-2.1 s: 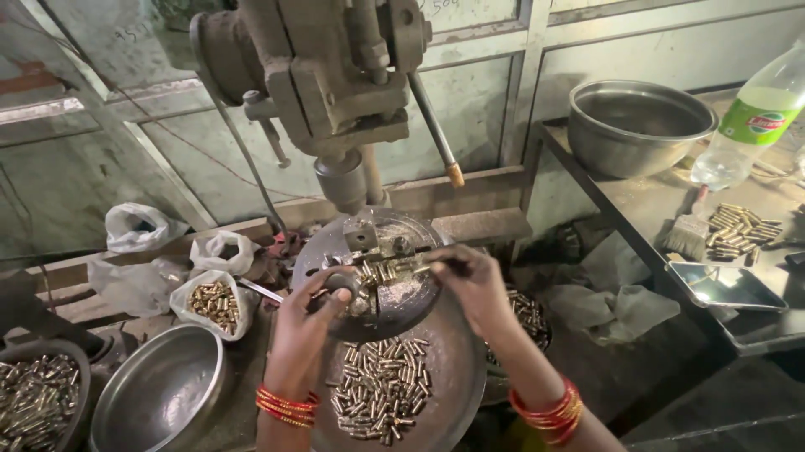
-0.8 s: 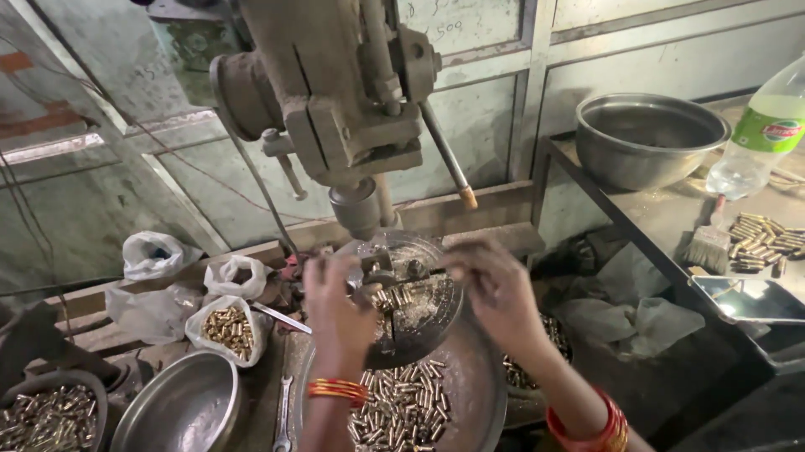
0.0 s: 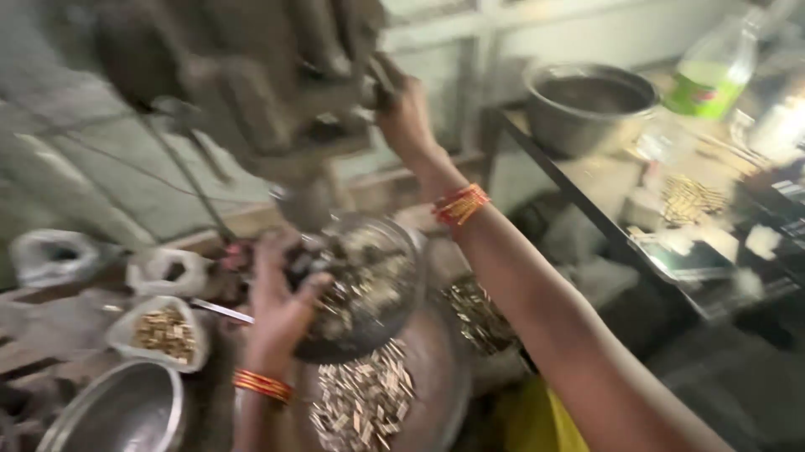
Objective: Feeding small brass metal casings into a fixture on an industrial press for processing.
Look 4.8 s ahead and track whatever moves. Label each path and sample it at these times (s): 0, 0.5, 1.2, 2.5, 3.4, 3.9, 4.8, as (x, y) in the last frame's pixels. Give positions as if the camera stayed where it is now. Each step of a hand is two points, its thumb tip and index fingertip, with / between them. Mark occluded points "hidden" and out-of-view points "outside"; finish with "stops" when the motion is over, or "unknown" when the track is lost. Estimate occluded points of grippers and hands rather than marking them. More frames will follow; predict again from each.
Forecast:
round steel holder disc: (322, 270) (326, 268) (320, 288) (302, 313) (320, 263) (326, 258) (327, 258)
drill press feed lever with orange tip: (382, 83) (390, 113) (390, 113) (390, 113) (390, 113) (383, 86) (388, 108)
small brass casing: hidden hidden hidden (334, 286) (348, 272) hidden hidden
left hand: (335, 279)/(293, 237) (333, 270)/(325, 245) (332, 292)/(323, 268) (309, 316)/(306, 302) (317, 271)/(312, 251) (328, 261)/(281, 212) (337, 261)/(326, 236)
right hand: (375, 91)/(368, 61) (476, 293)/(474, 284) (473, 279)/(467, 268) (346, 275)/(333, 268) (373, 272)/(370, 253) (380, 124)/(385, 74) (462, 292)/(461, 283)

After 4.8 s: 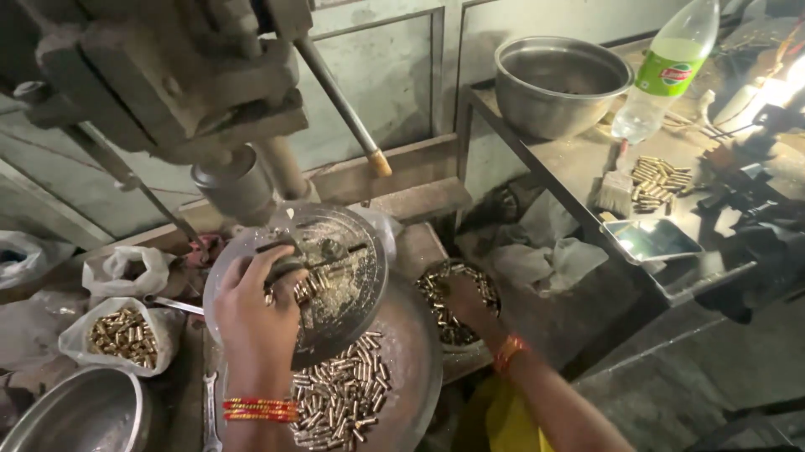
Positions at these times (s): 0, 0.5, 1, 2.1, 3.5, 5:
round steel holder disc: (284, 269) (287, 270) (280, 306) (282, 260) (293, 269) (285, 258)
left hand: (295, 272)/(282, 245) (294, 277)/(284, 252) (286, 311)/(293, 285) (280, 265)/(234, 222) (302, 271)/(293, 245) (281, 263)/(266, 233)
right hand: (436, 289)/(436, 281) (436, 285)/(433, 279) (349, 270)/(343, 261) (367, 170)/(372, 133) (471, 289)/(469, 286) (383, 223)/(362, 204)

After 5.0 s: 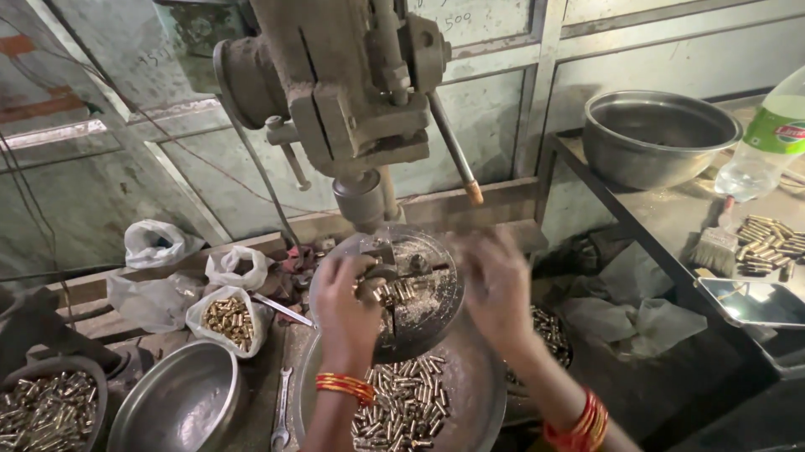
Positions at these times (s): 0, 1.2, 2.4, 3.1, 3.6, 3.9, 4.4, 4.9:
round steel holder disc: (376, 276) (384, 277) (402, 299) (399, 307) (374, 278) (382, 271) (385, 275) (384, 264)
drill press feed lever with orange tip: (454, 147) (454, 147) (454, 147) (454, 147) (454, 147) (454, 147) (452, 111) (461, 126)
small brass casing: hidden hidden (430, 287) (415, 300) (403, 288) hidden hidden hidden
left hand: (372, 280)/(365, 253) (395, 280)/(386, 258) (403, 302)/(407, 280) (396, 307)/(405, 289) (383, 288)/(377, 258) (378, 274)/(368, 239) (388, 280)/(352, 231) (396, 273)/(364, 236)
right hand: (464, 258)/(448, 239) (518, 326)/(517, 326) (445, 280)/(442, 269) (429, 286)/(428, 282) (432, 301)/(422, 276) (461, 258)/(452, 240) (449, 120)/(451, 95) (459, 163)/(458, 147)

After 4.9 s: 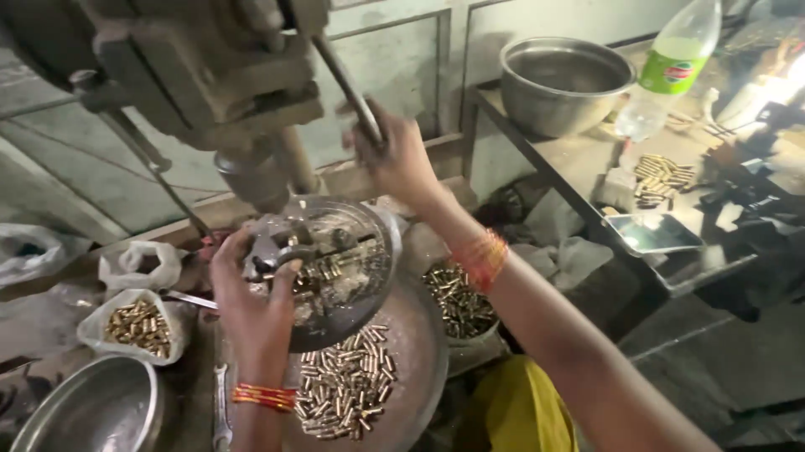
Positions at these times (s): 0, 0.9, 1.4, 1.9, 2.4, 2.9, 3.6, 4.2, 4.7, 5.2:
round steel holder disc: (292, 257) (293, 272) (309, 287) (326, 294) (300, 263) (301, 255) (305, 250) (299, 268) (296, 284) (312, 282)
drill press feed lever with orange tip: (348, 90) (348, 97) (348, 97) (348, 97) (348, 97) (342, 73) (355, 99) stops
small brass casing: hidden hidden (384, 259) (344, 279) hidden hidden hidden hidden hidden hidden
small brass casing: hidden hidden hidden hidden hidden hidden hidden hidden (366, 249) (331, 274)
left hand: (306, 265)/(262, 229) (303, 272)/(295, 250) (318, 292)/(320, 267) (321, 292)/(327, 273) (291, 273)/(291, 234) (308, 262)/(262, 214) (310, 261)/(259, 235) (306, 273)/(294, 244) (302, 288)/(302, 264) (321, 292)/(326, 264)
right hand: (363, 132)/(359, 113) (446, 299)/(446, 292) (401, 259)/(396, 249) (369, 278)/(347, 263) (375, 275)/(348, 259) (344, 99)/(345, 61) (407, 207)/(405, 195) (452, 300)/(460, 289) (381, 246)/(372, 235) (358, 262)/(344, 256)

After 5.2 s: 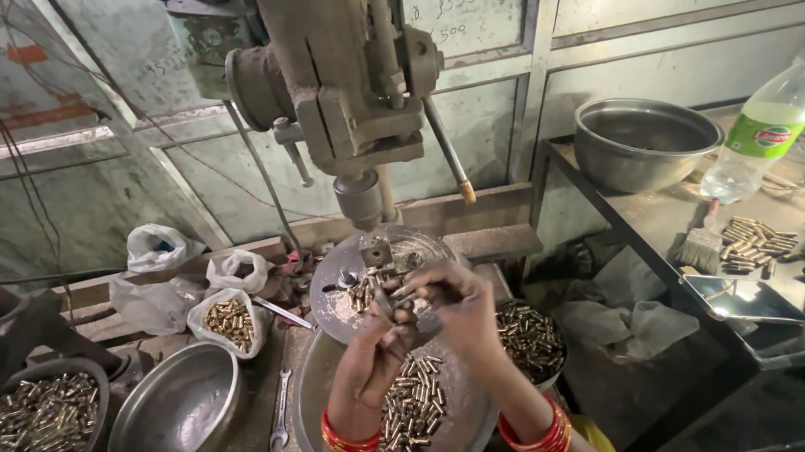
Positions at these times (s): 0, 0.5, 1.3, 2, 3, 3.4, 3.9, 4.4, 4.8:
round steel holder disc: (385, 304) (368, 283) (378, 284) (381, 275) (361, 294) (401, 307) (385, 291) (365, 280) (382, 269)
drill press feed lever with orange tip: (448, 148) (448, 148) (441, 125) (447, 149) (447, 149) (447, 149) (447, 149) (447, 149) (442, 121)
left hand: (391, 314)/(398, 290) (374, 290)/(367, 265) (380, 285)/(347, 242) (387, 279)/(379, 256) (376, 301)/(373, 282) (396, 307)/(403, 289) (394, 299)/(393, 281) (364, 273)/(351, 242) (382, 272)/(353, 232)
right hand: (427, 291)/(417, 284) (430, 301)/(416, 275) (436, 131)/(435, 109) (501, 307)/(503, 304) (507, 293)/(502, 282) (438, 290)/(433, 281) (424, 293)/(415, 270) (466, 257)/(456, 237) (433, 137)/(443, 107)

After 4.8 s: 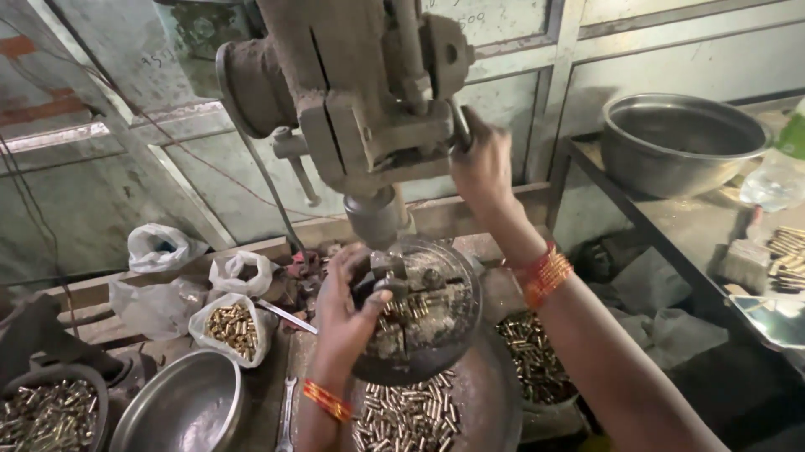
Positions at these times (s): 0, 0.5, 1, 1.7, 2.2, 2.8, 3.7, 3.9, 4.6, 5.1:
round steel holder disc: (389, 288) (391, 289) (388, 291) (376, 319) (391, 318) (385, 288) (386, 279) (381, 291) (303, 358) (313, 333)
drill press feed lever with orange tip: (460, 126) (467, 129) (474, 155) (474, 155) (474, 155) (474, 155) (461, 137) (470, 162) stops
small brass casing: hidden hidden hidden (493, 280) (414, 318) hidden hidden hidden hidden hidden
left hand: (389, 292)/(357, 245) (396, 301)/(372, 257) (391, 298)/(395, 272) (386, 326)/(384, 302) (387, 317)/(399, 299) (379, 295)/(357, 258) (386, 285)/(373, 255) (388, 298)/(382, 276) (305, 349)/(303, 339) (308, 327)/(307, 324)
right hand: (448, 141)/(460, 109) (459, 152)/(464, 128) (530, 340)/(528, 334) (501, 283)/(495, 273) (436, 314)/(414, 297) (478, 259)/(471, 230) (461, 170)/(457, 144) (477, 244)/(480, 218) (415, 307)/(402, 284) (398, 290)/(403, 282)

